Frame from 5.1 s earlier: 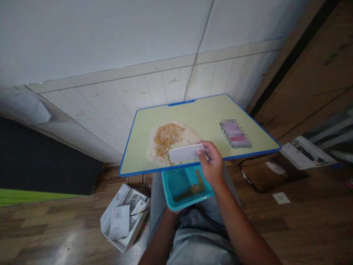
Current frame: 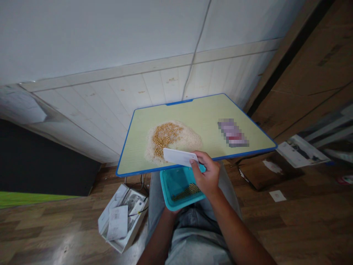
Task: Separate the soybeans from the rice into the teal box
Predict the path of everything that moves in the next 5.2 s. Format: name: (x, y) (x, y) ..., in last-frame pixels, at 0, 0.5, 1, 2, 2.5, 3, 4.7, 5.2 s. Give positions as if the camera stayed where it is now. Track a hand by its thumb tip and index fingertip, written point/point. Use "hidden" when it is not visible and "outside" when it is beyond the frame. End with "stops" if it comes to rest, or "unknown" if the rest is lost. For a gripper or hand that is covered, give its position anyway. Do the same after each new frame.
white flat card: (180, 158) (180, 158) (176, 159) (184, 159) (182, 160) (193, 141) (177, 146) (178, 147)
right hand: (190, 159)/(187, 156) (189, 158)/(187, 156) (187, 157)/(183, 157) (193, 158)/(192, 156) (192, 159)/(189, 157) (201, 145)/(201, 142) (185, 144)/(183, 143) (187, 143)/(185, 143)

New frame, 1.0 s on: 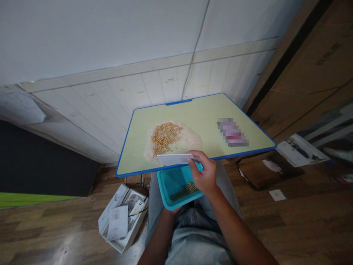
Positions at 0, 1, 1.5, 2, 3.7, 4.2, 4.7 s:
white flat card: (175, 159) (183, 159) (181, 160) (193, 141) (176, 146) (177, 147) (179, 148)
left hand: (171, 178)/(180, 167) (167, 176)/(175, 169) (169, 176)/(177, 172) (167, 178)/(174, 174) unknown
right hand: (187, 157)/(183, 157) (192, 158)/(191, 156) (191, 158)/(189, 157) (201, 145)/(201, 142) (185, 144)/(183, 143) (186, 143)/(184, 143) (188, 145)/(186, 145)

